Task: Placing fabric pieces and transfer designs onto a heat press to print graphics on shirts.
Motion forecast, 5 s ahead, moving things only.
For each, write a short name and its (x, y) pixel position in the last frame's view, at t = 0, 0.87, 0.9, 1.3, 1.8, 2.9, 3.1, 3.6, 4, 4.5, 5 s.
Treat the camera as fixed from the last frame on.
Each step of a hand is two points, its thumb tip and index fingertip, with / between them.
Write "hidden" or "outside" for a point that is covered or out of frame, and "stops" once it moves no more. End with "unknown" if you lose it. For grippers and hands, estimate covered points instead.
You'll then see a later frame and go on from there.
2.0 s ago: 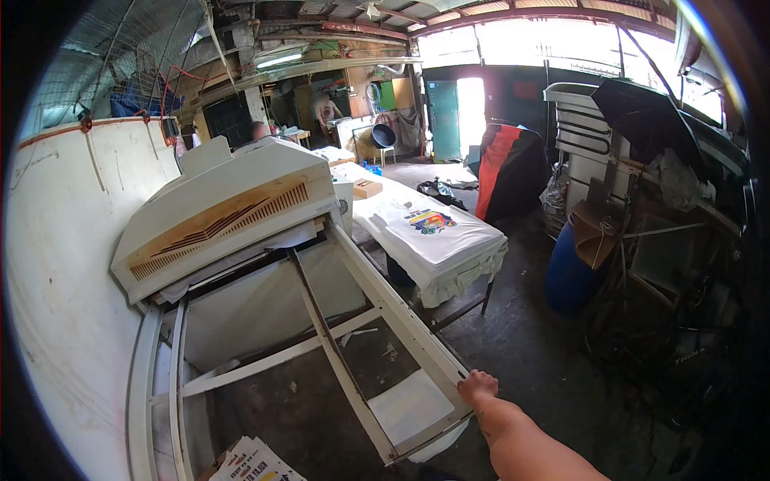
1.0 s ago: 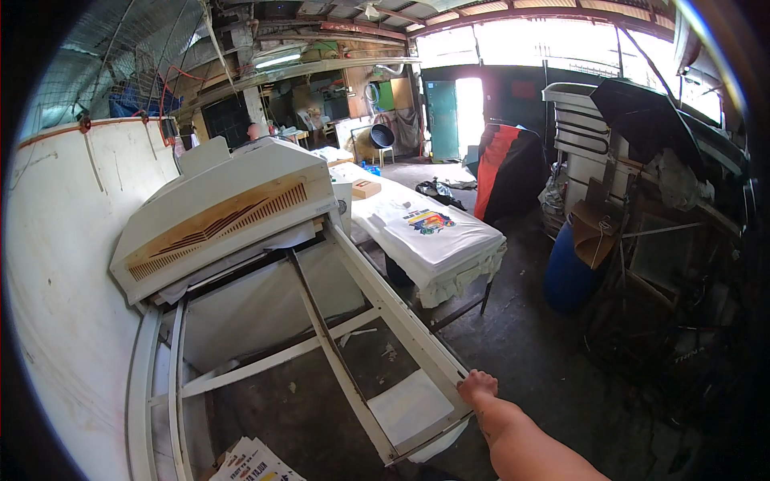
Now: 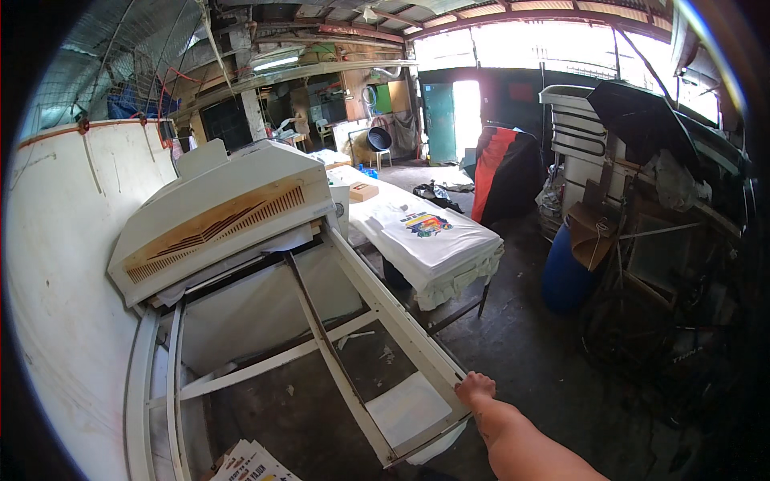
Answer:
printed transfer sheet: (250, 469) (250, 469) (250, 469) (250, 469) (250, 469) outside outside outside outside stops
right hand: (460, 385)/(472, 382) (467, 379)/(480, 372) (471, 381)/(483, 374) (434, 390)/(440, 378) outside outside outside outside outside outside outside

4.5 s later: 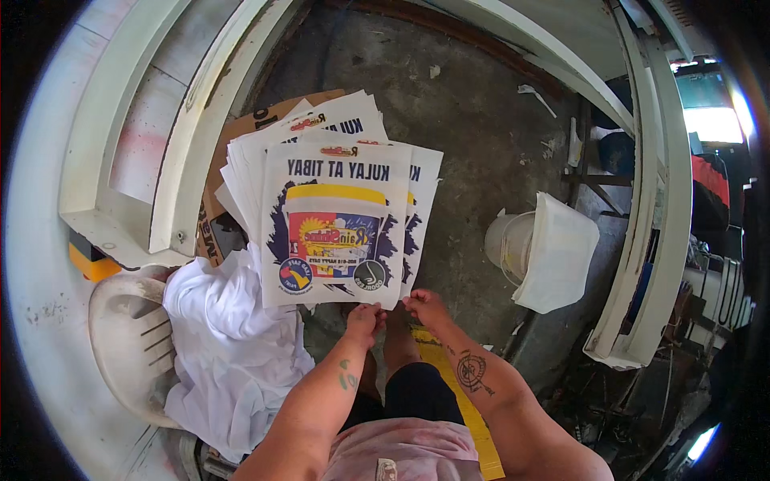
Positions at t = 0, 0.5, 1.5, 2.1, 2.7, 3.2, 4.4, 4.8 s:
printed transfer sheet: (334, 227) (339, 228) (314, 223) stops
printed transfer sheet: (385, 224) (380, 232) (346, 208) (346, 208) hidden hidden hidden hidden
left hand: (379, 303)/(379, 307) (349, 323)/(346, 322) (346, 361)/(340, 355) (359, 310)/(354, 304) (515, 44)/(513, 39) (572, 50)/(584, 41) (134, 287)/(144, 281) (71, 214)/(79, 202)
right hand: (406, 299)/(407, 300) (403, 281)/(406, 282) (418, 326)/(423, 327) (472, 196)/(472, 197) (581, 78)/(612, 57) (575, 118)/(594, 87) (504, 346)/(514, 319) (513, 135)/(519, 130)

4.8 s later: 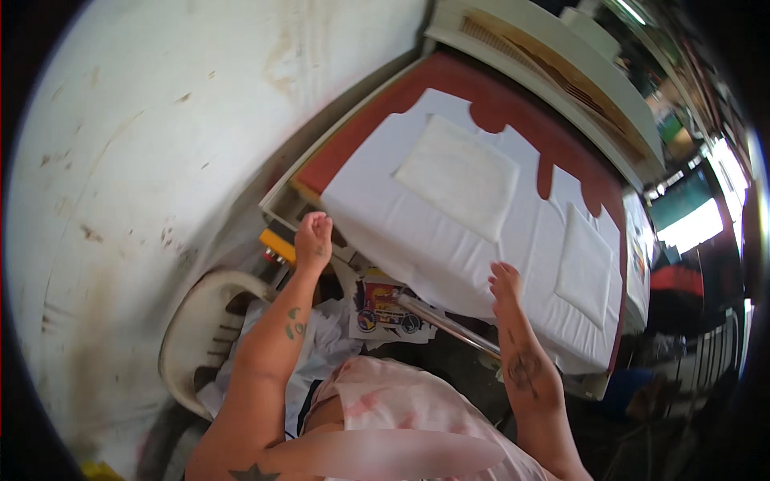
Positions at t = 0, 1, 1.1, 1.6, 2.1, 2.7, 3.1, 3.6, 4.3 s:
white transfer paper: (460, 176) (460, 176) (460, 176) (460, 176) (460, 176) (460, 176) (460, 176) (460, 209) (575, 277)
left hand: (329, 219)/(324, 216) (393, 194)/(374, 186) (391, 196)/(375, 190) (399, 191)/(369, 186) (285, 270)/(271, 266) (290, 263)/(281, 252) (384, 194)/(369, 185) (404, 239)/(398, 233) (543, 284)/(537, 274)
right hand: (492, 263)/(495, 264) (467, 261)/(469, 259) (467, 269)/(464, 269) (477, 299)/(470, 299) (497, 294)/(492, 292) (474, 307)/(472, 305) (471, 299)/(469, 294) (509, 259)/(501, 260) (595, 320)/(597, 319)

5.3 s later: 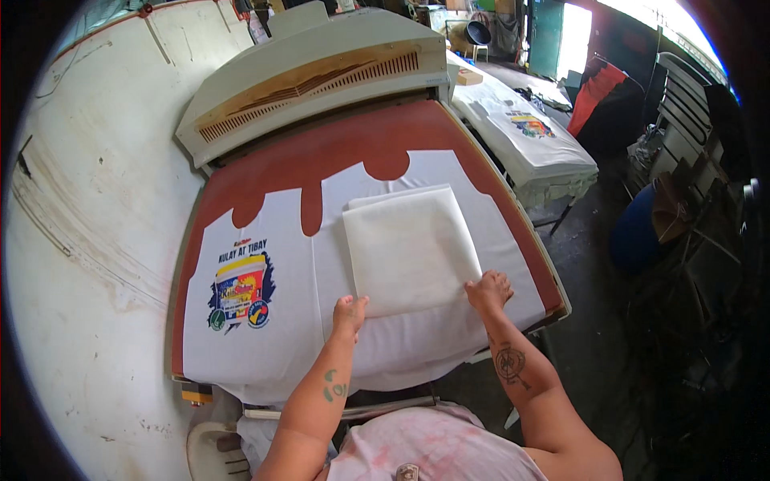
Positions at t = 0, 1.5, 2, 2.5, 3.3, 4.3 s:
white transfer paper: (411, 255) (529, 416) (505, 354) (486, 349) hidden hidden
white transfer paper: (409, 248) (521, 420) (508, 355) (494, 348) hidden hidden
left hand: (367, 299)/(357, 301) (325, 421)/(332, 412) (337, 370)/(341, 366) (380, 340)/(381, 334) (295, 364)/(294, 361) (179, 360)/(180, 360)
right hand: (472, 283)/(490, 277) (561, 413)/(560, 404) (527, 359)/(526, 353) (500, 338)/(500, 340) (501, 380)/(504, 384) (319, 337)/(323, 333)

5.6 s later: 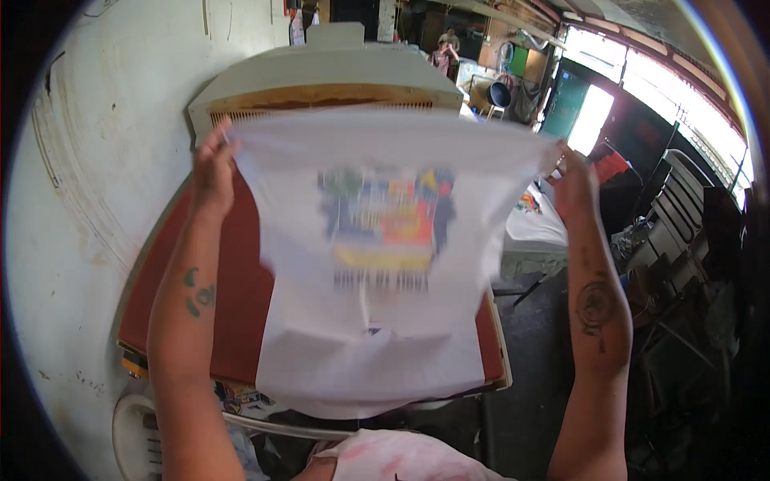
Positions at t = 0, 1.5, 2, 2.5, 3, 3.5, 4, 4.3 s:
white shirt fabric panel: (383, 228) (367, 288) (369, 290) (400, 281) (586, 340) (610, 294) (597, 260) (577, 227)
white shirt fabric panel: (373, 367) (373, 367) (374, 282) (466, 259) (705, 286) (665, 250) (644, 221) (623, 193)
left hand: (226, 146)/(224, 127) (253, 362)/(254, 339) (256, 345)/(250, 349) (240, 284)/(240, 285) (478, 265)/(474, 255) (566, 224)/(560, 223) (564, 222)/(562, 219) (544, 175)/(542, 171)
right hand: (568, 150)/(558, 146) (484, 361)/(486, 348) (474, 350)/(479, 355) (541, 308)/(541, 310) (686, 323)/(687, 316) (675, 302)/(676, 300) (654, 248)/(652, 245) (636, 205)/(634, 203)

